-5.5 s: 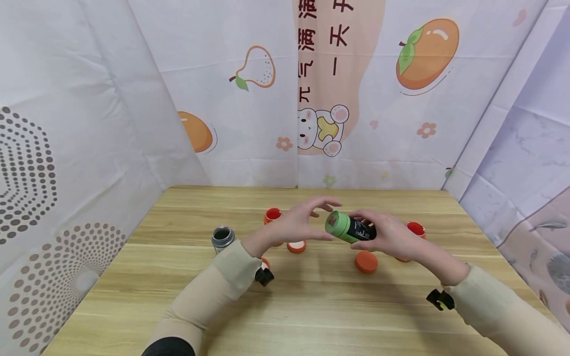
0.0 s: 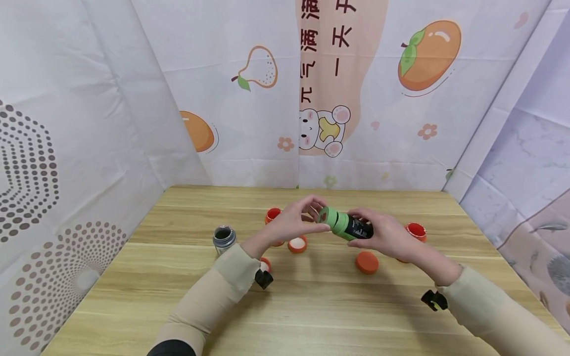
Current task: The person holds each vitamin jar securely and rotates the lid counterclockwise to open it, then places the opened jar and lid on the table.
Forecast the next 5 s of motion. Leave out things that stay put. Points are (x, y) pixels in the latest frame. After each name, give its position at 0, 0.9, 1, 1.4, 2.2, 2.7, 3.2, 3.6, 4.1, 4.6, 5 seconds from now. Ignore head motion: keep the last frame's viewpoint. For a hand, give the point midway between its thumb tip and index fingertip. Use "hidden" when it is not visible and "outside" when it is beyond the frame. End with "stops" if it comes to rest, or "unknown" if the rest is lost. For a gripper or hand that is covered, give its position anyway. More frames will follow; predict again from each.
green jar lid: (329, 218) (323, 228) (322, 229) (323, 232) (325, 237) (327, 242) (331, 247) (331, 248) (334, 252) stops
left hand: (327, 219) (323, 231) (324, 232) (323, 234) (327, 240) (329, 245) (332, 251) (333, 252) stops
right hand: (347, 231) (350, 224) (350, 223) (351, 220) (351, 220) (352, 223) (353, 226) stops

